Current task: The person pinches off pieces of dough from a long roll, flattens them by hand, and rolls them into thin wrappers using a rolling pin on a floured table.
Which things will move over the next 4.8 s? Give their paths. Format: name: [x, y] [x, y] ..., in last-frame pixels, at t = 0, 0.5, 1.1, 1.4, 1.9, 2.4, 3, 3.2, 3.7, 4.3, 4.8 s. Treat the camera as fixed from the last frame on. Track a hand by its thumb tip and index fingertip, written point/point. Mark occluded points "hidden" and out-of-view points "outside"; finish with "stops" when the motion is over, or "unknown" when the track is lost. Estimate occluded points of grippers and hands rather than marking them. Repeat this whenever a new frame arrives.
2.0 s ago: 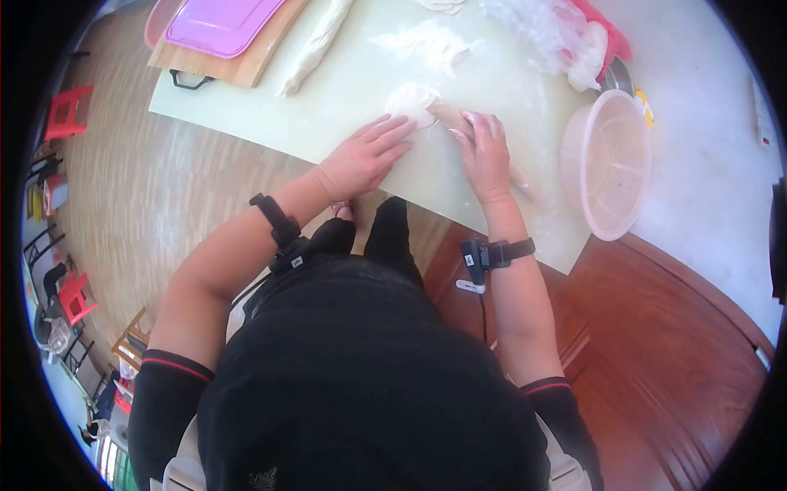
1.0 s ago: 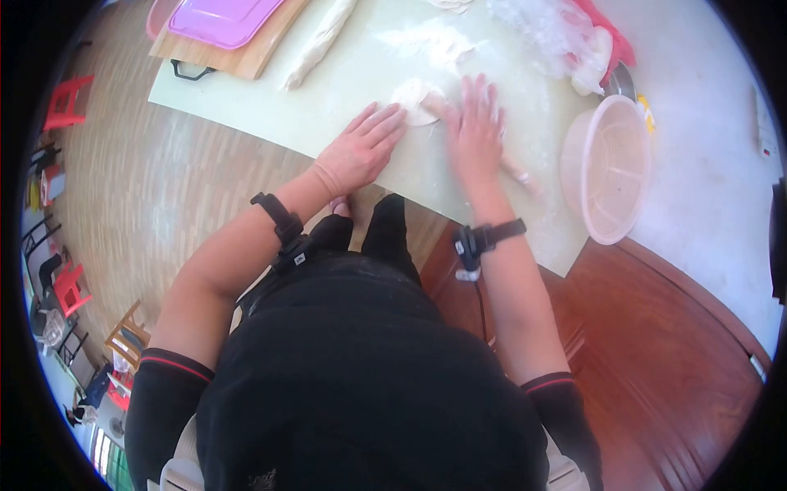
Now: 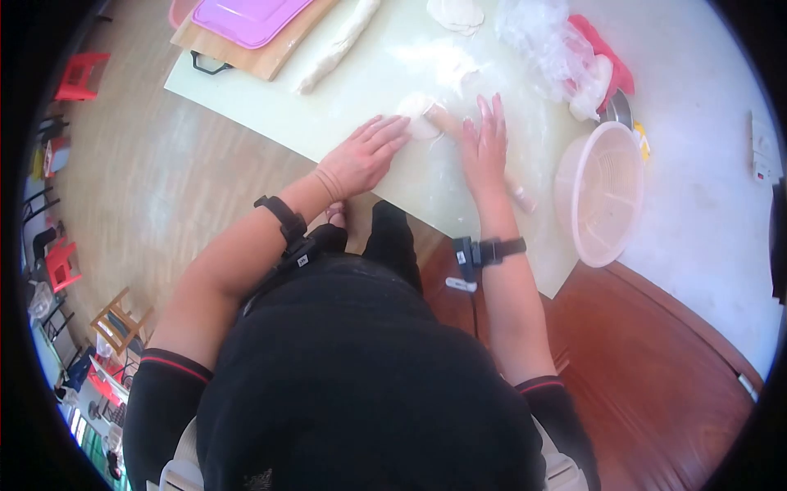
wooden rolling pin: [483, 157] [486, 155] [475, 148] [471, 156] [469, 162] [474, 161] [475, 158] [468, 156] [469, 148] [469, 150] [456, 163]
round dough wrapper: [422, 117] [432, 120] [432, 120] [432, 120] [432, 120] [432, 120] [422, 124] [422, 124] [417, 128] [424, 127] [413, 134]
left hand: [383, 156]/[405, 135] [394, 141]/[417, 126] [374, 144]/[392, 129] [360, 135]/[377, 126] [363, 137]/[378, 129] [365, 138]/[381, 130] [401, 168]/[427, 150] [398, 170]/[425, 152] [397, 169]/[422, 150] [396, 143]/[416, 127] [393, 163]/[413, 143]
right hand: [461, 123]/[480, 99] [464, 144]/[473, 122] [439, 131]/[467, 99] [429, 145]/[464, 111] [422, 160]/[459, 127] [454, 158]/[463, 135] [455, 155]/[466, 133] [449, 133]/[471, 107] [450, 126]/[472, 101] [453, 151]/[465, 127] [434, 149]/[452, 122]

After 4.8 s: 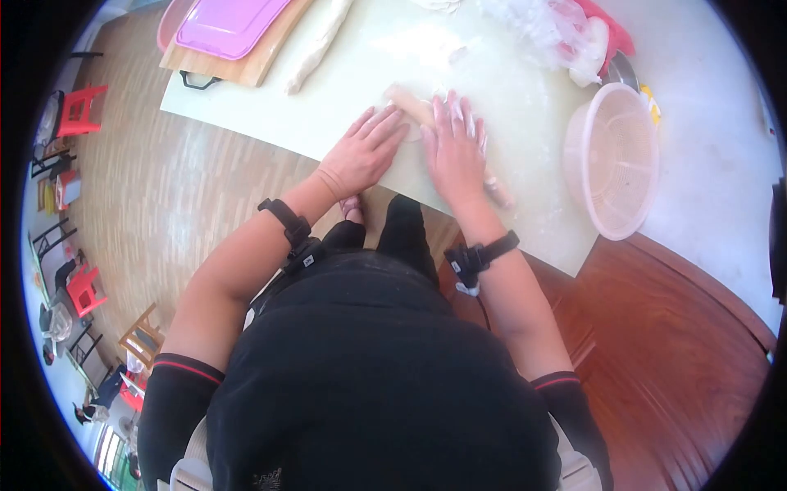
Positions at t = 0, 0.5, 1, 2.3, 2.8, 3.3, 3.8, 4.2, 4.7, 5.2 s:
wooden rolling pin: [453, 142] [463, 124] [457, 128] [442, 116] [438, 121] [443, 112] [509, 130] [487, 123] [476, 133] [479, 136]
left hand: [388, 150]/[405, 127] [382, 150]/[402, 125] [385, 150]/[400, 126] [382, 159]/[405, 134] [381, 162]/[403, 136] [380, 157]/[402, 134] [380, 133]/[397, 115] [382, 130]/[391, 114] [385, 136]/[393, 118] [386, 138]/[392, 116]
right hand: [427, 131]/[442, 101] [450, 99]/[471, 72] [437, 111]/[451, 82] [418, 96]/[433, 64] [409, 109]/[423, 75] [423, 114]/[432, 92] [495, 126]/[511, 112] [473, 123]/[487, 101] [457, 130]/[465, 105] [467, 137]/[478, 111]

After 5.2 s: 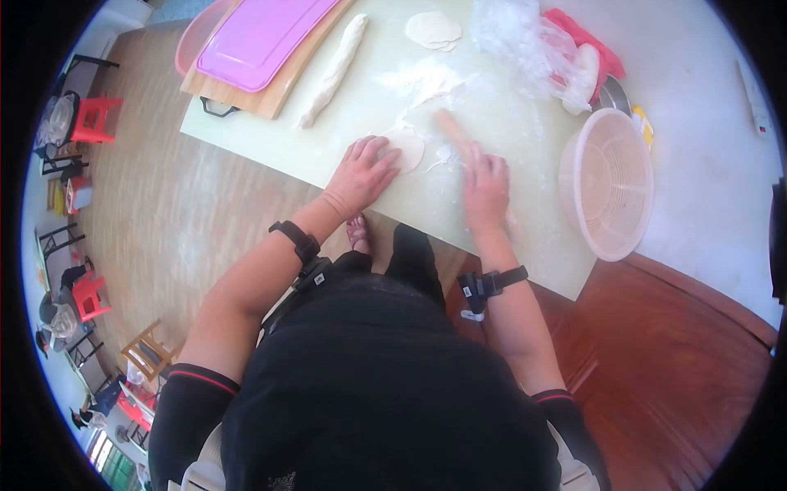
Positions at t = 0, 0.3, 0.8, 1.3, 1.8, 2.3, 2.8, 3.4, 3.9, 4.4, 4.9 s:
wooden rolling pin: [477, 168] [455, 183] [444, 171] [429, 169] [430, 158] [421, 170] [411, 183] [438, 166] [454, 164] [472, 175] [472, 171]
left hand: [391, 171]/[396, 151] [393, 175]/[398, 153] [380, 175]/[391, 155] [375, 177]/[390, 155] [372, 176]/[387, 155] [218, 204]/[220, 191] [230, 275]/[231, 267] [238, 240]/[242, 230] [371, 178]/[387, 161] [385, 187]/[397, 160] [383, 186]/[392, 153]
right hand: [466, 170]/[476, 145] [445, 182]/[452, 156] [434, 174]/[437, 145] [418, 166]/[419, 145] [422, 136]/[437, 108] unknown

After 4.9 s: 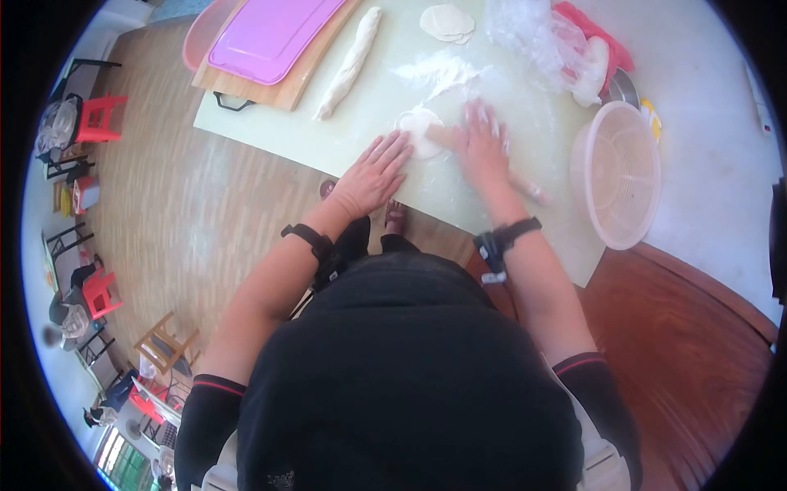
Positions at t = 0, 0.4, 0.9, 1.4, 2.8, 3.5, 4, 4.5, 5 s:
wooden rolling pin: [488, 162] [488, 164] [494, 154] [497, 151] [516, 146] [516, 146] [516, 146] [495, 147] [479, 149]
right hand: [456, 131]/[470, 104] [457, 131]/[473, 106] [470, 112]/[487, 88] [465, 137]/[472, 118] [431, 119]/[431, 110] [446, 92]/[450, 84] [438, 124]/[443, 119] [473, 146]/[479, 123] [444, 136]/[459, 107]

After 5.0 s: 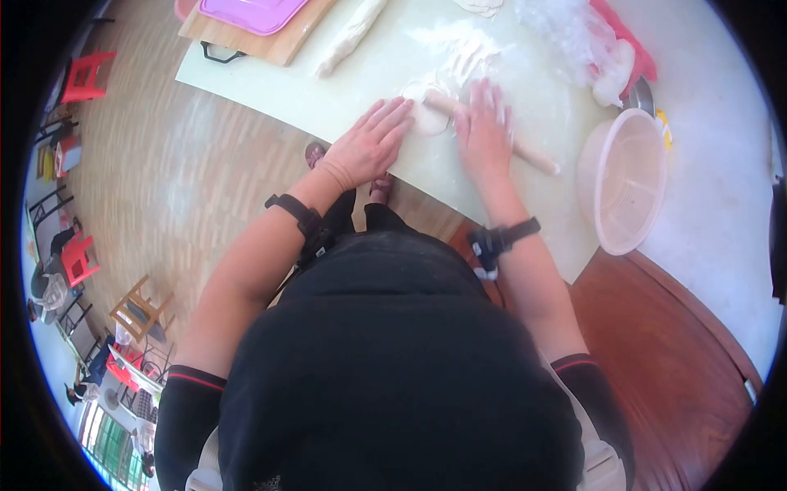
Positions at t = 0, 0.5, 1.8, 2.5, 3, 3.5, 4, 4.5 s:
wooden rolling pin: [494, 131] [490, 140] [483, 152] [489, 159] [510, 184] [518, 185] [521, 167] [494, 142]
round dough wrapper: [425, 109] [426, 111] [418, 111] [425, 118] [415, 124] [423, 123] [425, 104] [424, 108]
left hand: [394, 141]/[410, 117] [393, 141]/[410, 117] [378, 127]/[395, 95] [422, 101]/[441, 93] [421, 107]/[428, 96] [425, 108]/[421, 101] [397, 119]/[393, 99] [399, 116]/[420, 91]
right hand: [456, 112]/[477, 82] [449, 132]/[470, 99] [429, 157]/[449, 117] [448, 156]/[453, 125] [481, 179]/[484, 157] [490, 178]/[496, 156] [493, 157]/[500, 133] [458, 118]/[473, 96]

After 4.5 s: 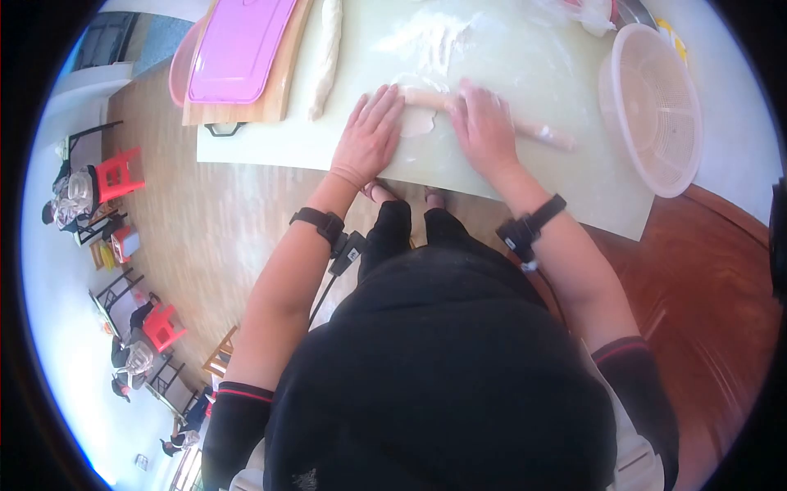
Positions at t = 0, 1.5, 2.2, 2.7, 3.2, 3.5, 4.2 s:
wooden rolling pin: [489, 118] [481, 138] [479, 143] [473, 147] [474, 123] [472, 114] [469, 98]
round dough wrapper: [414, 110] [398, 125] [402, 131] [398, 132] [398, 133] [398, 131] [390, 131]
left hand: [394, 126]/[402, 96] [397, 169]/[394, 138] [398, 179]/[394, 148] [392, 182]/[389, 160] [386, 181]/[386, 161] [387, 167]/[384, 137] [392, 171]/[389, 139]
right hand: [450, 107]/[456, 80] [437, 168]/[440, 123] [440, 177]/[441, 131] [439, 194]/[431, 152] [432, 153]/[428, 107] unknown

